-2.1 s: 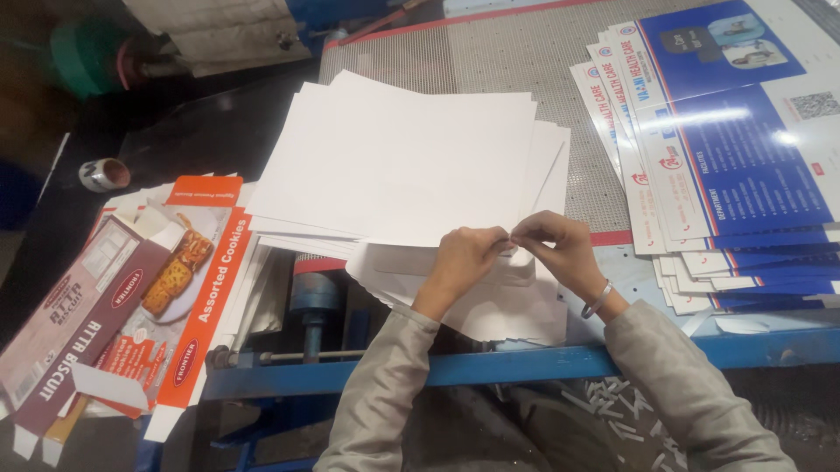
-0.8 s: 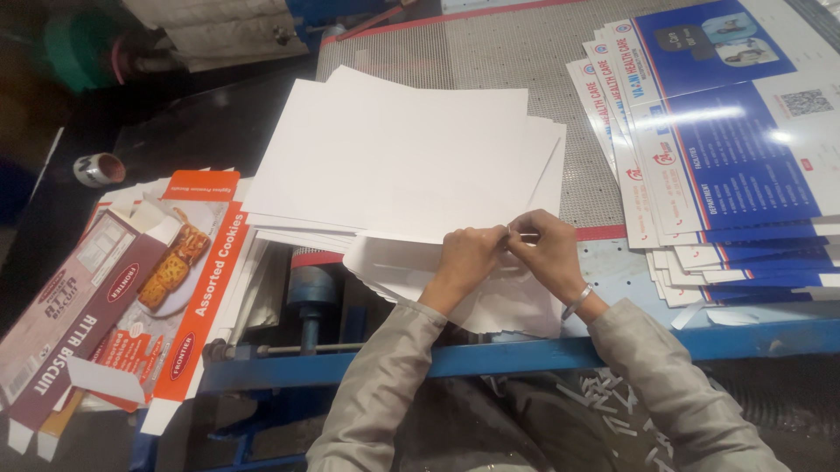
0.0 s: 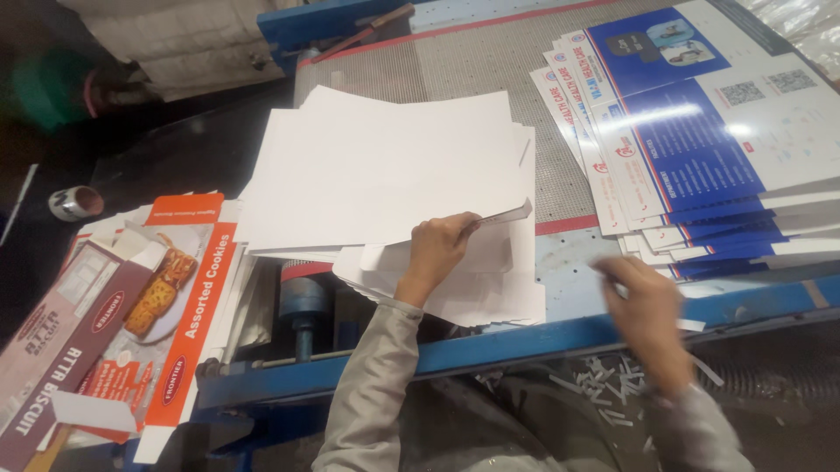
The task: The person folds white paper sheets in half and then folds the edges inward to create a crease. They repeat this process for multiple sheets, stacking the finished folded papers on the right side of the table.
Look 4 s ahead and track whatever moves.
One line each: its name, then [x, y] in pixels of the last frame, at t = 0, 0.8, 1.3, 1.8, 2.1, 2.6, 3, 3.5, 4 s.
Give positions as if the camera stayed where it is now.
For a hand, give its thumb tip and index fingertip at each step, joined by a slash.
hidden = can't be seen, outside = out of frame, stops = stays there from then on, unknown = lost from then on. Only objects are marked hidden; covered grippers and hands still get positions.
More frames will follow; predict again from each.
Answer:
white and blue printed folder sheet: [391, 177] [387, 173] [395, 163] [406, 140] [391, 147] [397, 164] [387, 161] [399, 145] [416, 135]
left hand: [477, 223]/[477, 221] [423, 225]/[399, 220] [460, 227]/[456, 202] [458, 231]/[461, 207] [490, 228]/[474, 192] [502, 247]/[484, 205] [508, 222]/[488, 213] [490, 204]/[481, 217] [502, 218]/[485, 232]
right hand: [602, 276]/[595, 262] [528, 230]/[536, 228] [537, 227]/[540, 227] [465, 202]/[467, 161] [484, 186]/[481, 162] [531, 243]/[508, 222] [501, 215]/[505, 215] [491, 226]/[506, 221] [494, 236]/[509, 229]

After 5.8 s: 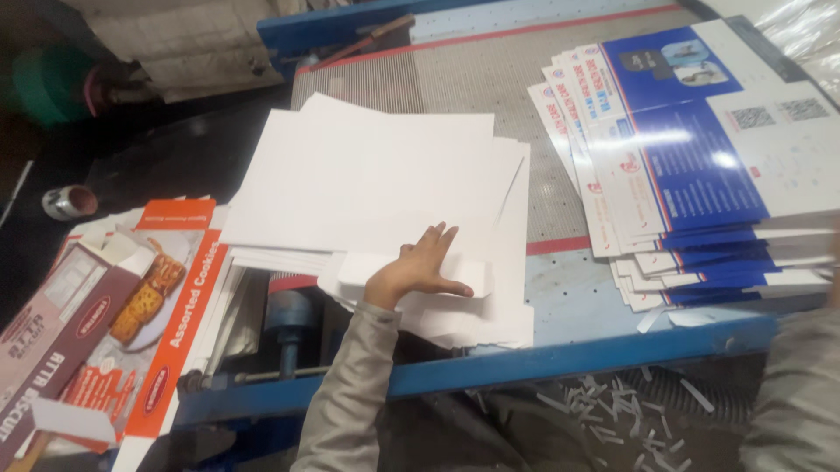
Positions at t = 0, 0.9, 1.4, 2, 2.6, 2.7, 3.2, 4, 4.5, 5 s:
white and blue printed folder sheet: [742, 157] [714, 171] stops
left hand: [471, 292]/[451, 227] [478, 268]/[482, 258] [478, 258]/[479, 252] [480, 256]/[482, 251] [479, 253]/[485, 243] [478, 256]/[486, 244] [478, 246]/[480, 240] [481, 238]/[476, 235] [418, 244]/[396, 234] [423, 235]/[413, 210]
right hand: [769, 193]/[785, 174] [493, 265]/[492, 259] [486, 255]/[488, 248] [499, 243]/[492, 242] [488, 244]/[487, 238] [487, 245]/[488, 240] [529, 236]/[536, 232] [497, 246]/[497, 232] [509, 246]/[513, 245] [508, 253]/[512, 249]

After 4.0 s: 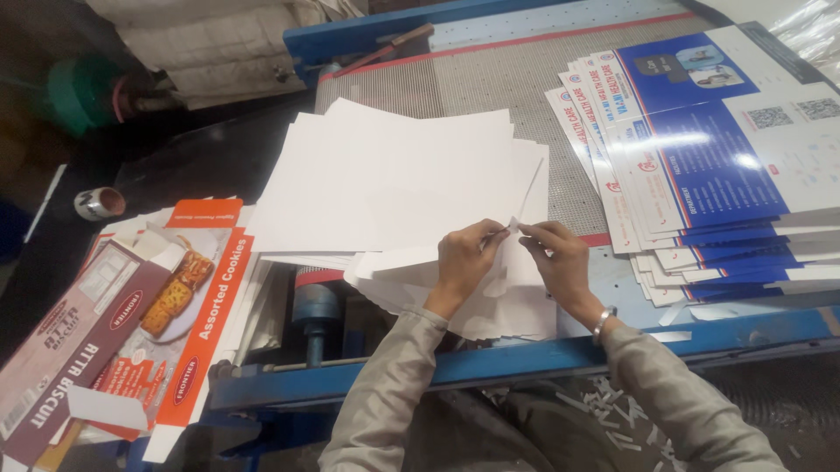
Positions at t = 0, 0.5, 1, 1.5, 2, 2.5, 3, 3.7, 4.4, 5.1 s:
white and blue printed folder sheet: [391, 186] [398, 186] [396, 184] [393, 177] [396, 189] [395, 181] [394, 183] [412, 178] [416, 177] [415, 191]
left hand: [508, 232]/[503, 230] [442, 240]/[420, 231] [445, 232]/[435, 208] [444, 238]/[434, 208] [437, 237]/[427, 213] [502, 257]/[492, 229] [501, 244]/[488, 242] [505, 250]/[496, 248] [511, 246]/[492, 253] [500, 249]/[481, 220]
right hand: [523, 240]/[523, 227] [531, 243]/[534, 241] [530, 249]/[534, 246] [436, 223]/[441, 182] [489, 247]/[483, 214] [503, 250]/[501, 234] [500, 248]/[499, 240] [503, 249]/[503, 241] [496, 254]/[507, 248] [514, 232]/[520, 233]

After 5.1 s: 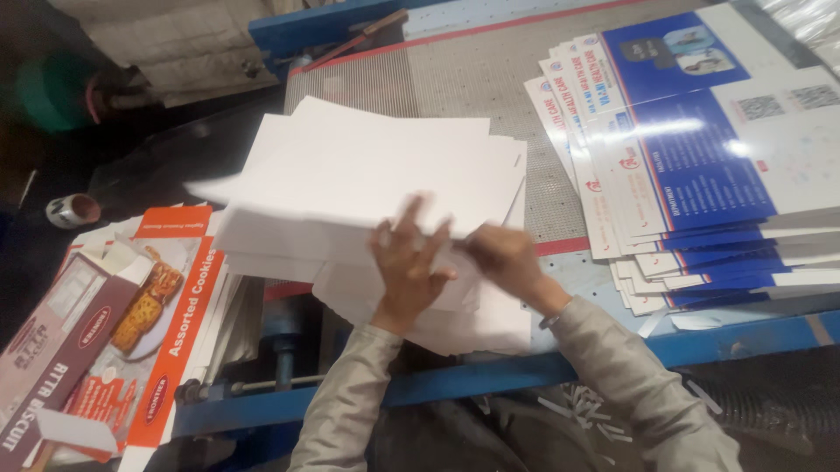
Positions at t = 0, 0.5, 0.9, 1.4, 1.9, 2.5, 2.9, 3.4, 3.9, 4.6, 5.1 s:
white and blue printed folder sheet: [354, 210] [728, 90] [723, 122] [716, 168] stops
white and blue printed folder sheet: hidden [357, 202] [350, 209] [343, 198] [342, 204] [337, 205] [335, 207] [334, 208] [329, 201] [324, 211] [324, 214]
left hand: [454, 265]/[437, 233] [455, 246]/[420, 207] [454, 284]/[432, 232] [453, 291]/[446, 265] [452, 265]/[447, 265] [456, 268]/[451, 267] [455, 264]/[450, 261] [451, 261]/[448, 255] [450, 264]/[451, 259] [452, 255]/[445, 257] [455, 250]/[447, 253]
right hand: [475, 242]/[481, 243] outside unknown

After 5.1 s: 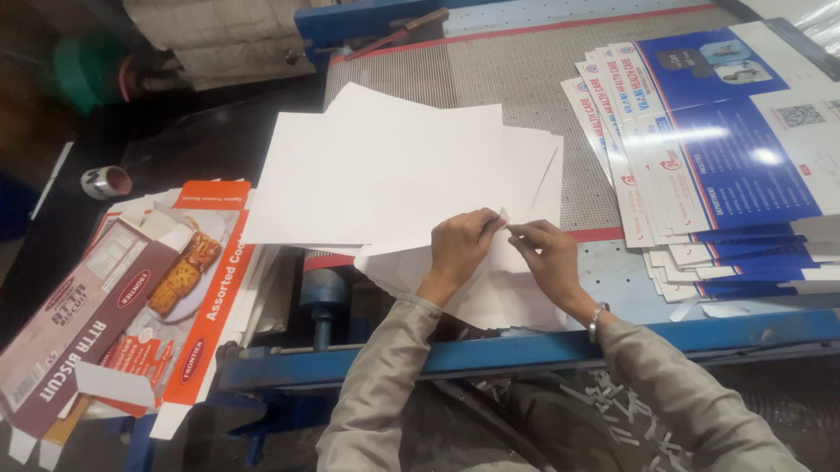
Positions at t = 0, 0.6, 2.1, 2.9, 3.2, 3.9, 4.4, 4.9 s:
white and blue printed folder sheet: [381, 177] [381, 175] [389, 168] [437, 154] [440, 147] [456, 142] [443, 146] [743, 71]
left hand: [504, 219]/[495, 223] [504, 228]/[497, 226] [458, 216]/[437, 188] [535, 247]/[515, 222] [531, 232]/[513, 234] [534, 236]/[516, 237] [528, 241]/[512, 228] [486, 216]/[461, 181]
right hand: [513, 239]/[514, 228] [503, 245]/[506, 236] [481, 199]/[479, 171] [515, 259]/[518, 240] [519, 243]/[523, 235] [517, 243]/[528, 236] [516, 243]/[521, 240] outside

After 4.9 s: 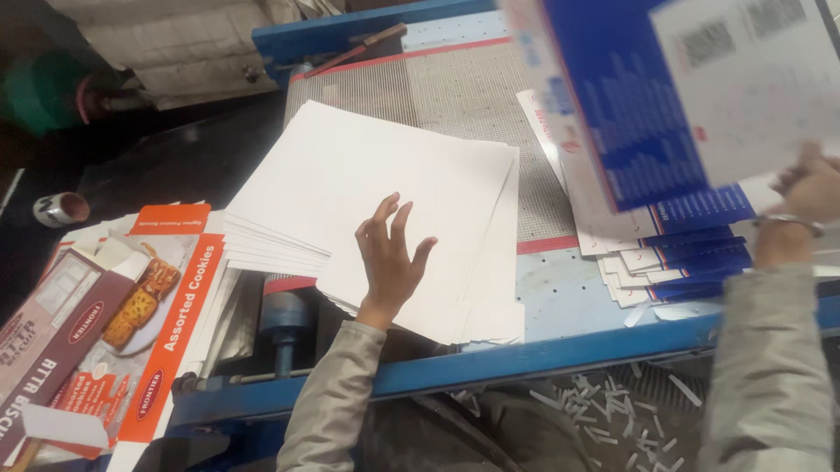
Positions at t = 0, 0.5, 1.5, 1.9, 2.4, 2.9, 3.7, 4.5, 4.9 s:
white and blue printed folder sheet: [682, 85] [693, 159] [665, 184] stops
stack of white folder sheets: [387, 220] [382, 220] [388, 223] [400, 232] [388, 196] [386, 196] [398, 203] stops
left hand: [438, 238]/[410, 204] [416, 276]/[389, 225] [372, 279]/[362, 280] [411, 308]/[389, 289] [397, 266]/[378, 247] [375, 286]/[381, 263] [401, 297]/[402, 262] [397, 278]/[394, 258] [393, 279]/[393, 256]
right hand: [824, 142]/[837, 161] [729, 197]/[747, 182] [481, 324]/[488, 280] [528, 344]/[511, 279] [500, 305]/[501, 241] [502, 292]/[508, 248] [521, 285]/[528, 256] [527, 283]/[535, 255] [537, 277]/[540, 254]

